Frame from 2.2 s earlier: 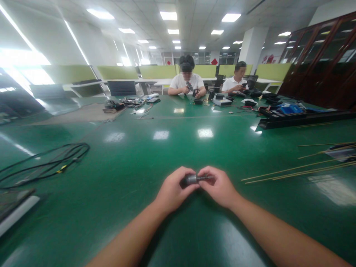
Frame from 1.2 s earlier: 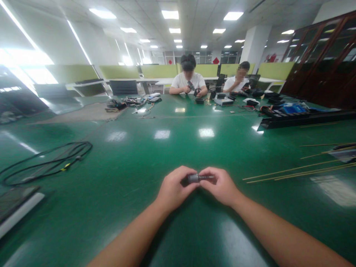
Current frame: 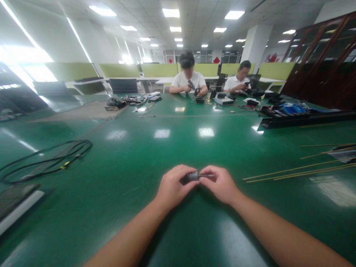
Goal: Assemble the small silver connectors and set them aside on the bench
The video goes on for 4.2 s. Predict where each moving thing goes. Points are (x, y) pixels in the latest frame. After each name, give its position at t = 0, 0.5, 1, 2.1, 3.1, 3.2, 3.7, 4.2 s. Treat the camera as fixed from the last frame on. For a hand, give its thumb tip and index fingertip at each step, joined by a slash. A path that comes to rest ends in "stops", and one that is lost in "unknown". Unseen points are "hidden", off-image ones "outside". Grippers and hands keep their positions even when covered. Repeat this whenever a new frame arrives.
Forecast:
small silver cylindrical connector: (194, 176) (194, 175) (193, 175) (191, 172) (189, 170) stops
left hand: (198, 182)/(196, 174) (197, 181)/(196, 173) (196, 180)/(195, 172) (194, 178)/(193, 169) (192, 175)/(192, 166) stops
right hand: (201, 178)/(200, 177) (200, 178)/(200, 177) (200, 177)/(201, 176) (202, 173)/(203, 174) (204, 170)/(205, 172) stops

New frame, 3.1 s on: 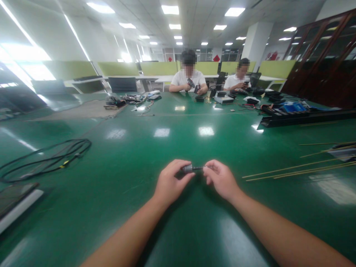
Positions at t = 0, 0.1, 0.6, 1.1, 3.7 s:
left hand: (192, 174)/(191, 165) (192, 174)/(191, 165) (192, 173)/(191, 165) (191, 173)/(190, 165) (174, 205)/(191, 187)
right hand: (203, 169)/(205, 171) (204, 168)/(205, 171) (204, 167)/(205, 169) (205, 167)/(206, 169) (196, 176)/(198, 181)

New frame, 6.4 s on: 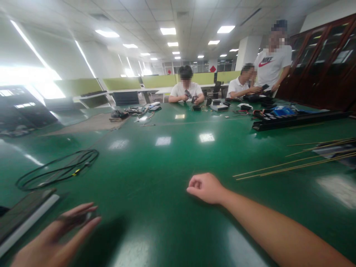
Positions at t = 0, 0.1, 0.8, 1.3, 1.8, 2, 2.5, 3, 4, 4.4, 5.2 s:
small silver cylindrical connector: hidden (126, 194) (189, 178) (186, 177) (186, 173) (184, 169) (184, 169) (190, 176) stops
right hand: (189, 191)/(190, 190) (189, 190)/(190, 191) (197, 182)/(192, 169) (197, 184)/(193, 176) (197, 184)/(193, 177) (196, 185)/(192, 177) (196, 183)/(193, 175) (196, 181)/(194, 171) (195, 180)/(194, 176) (195, 181)/(196, 178) (195, 180)/(199, 179)

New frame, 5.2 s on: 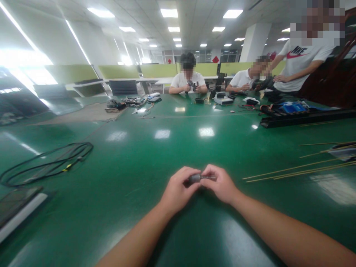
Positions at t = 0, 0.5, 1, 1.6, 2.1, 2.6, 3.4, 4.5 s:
small silver cylindrical connector: (196, 178) (196, 177) (195, 177) (194, 177) (194, 176) (194, 176) (192, 174) (188, 169)
left hand: (199, 183)/(201, 175) (200, 182)/(201, 174) (200, 182)/(200, 173) (199, 181)/(200, 172) (199, 180)/(199, 172) (198, 181)/(199, 171) (197, 178)/(197, 169) (192, 173)/(192, 165)
right hand: (201, 181)/(205, 180) (202, 181)/(206, 180) (202, 180)/(206, 179) (201, 179)/(206, 178) (201, 177)/(207, 178) (202, 177)/(206, 177) (203, 175)/(207, 177) (209, 170)/(212, 174)

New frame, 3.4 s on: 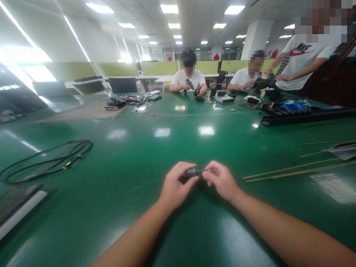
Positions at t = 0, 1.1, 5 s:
right hand: (203, 173)/(207, 175) (208, 169)/(212, 172) (191, 201)/(193, 199)

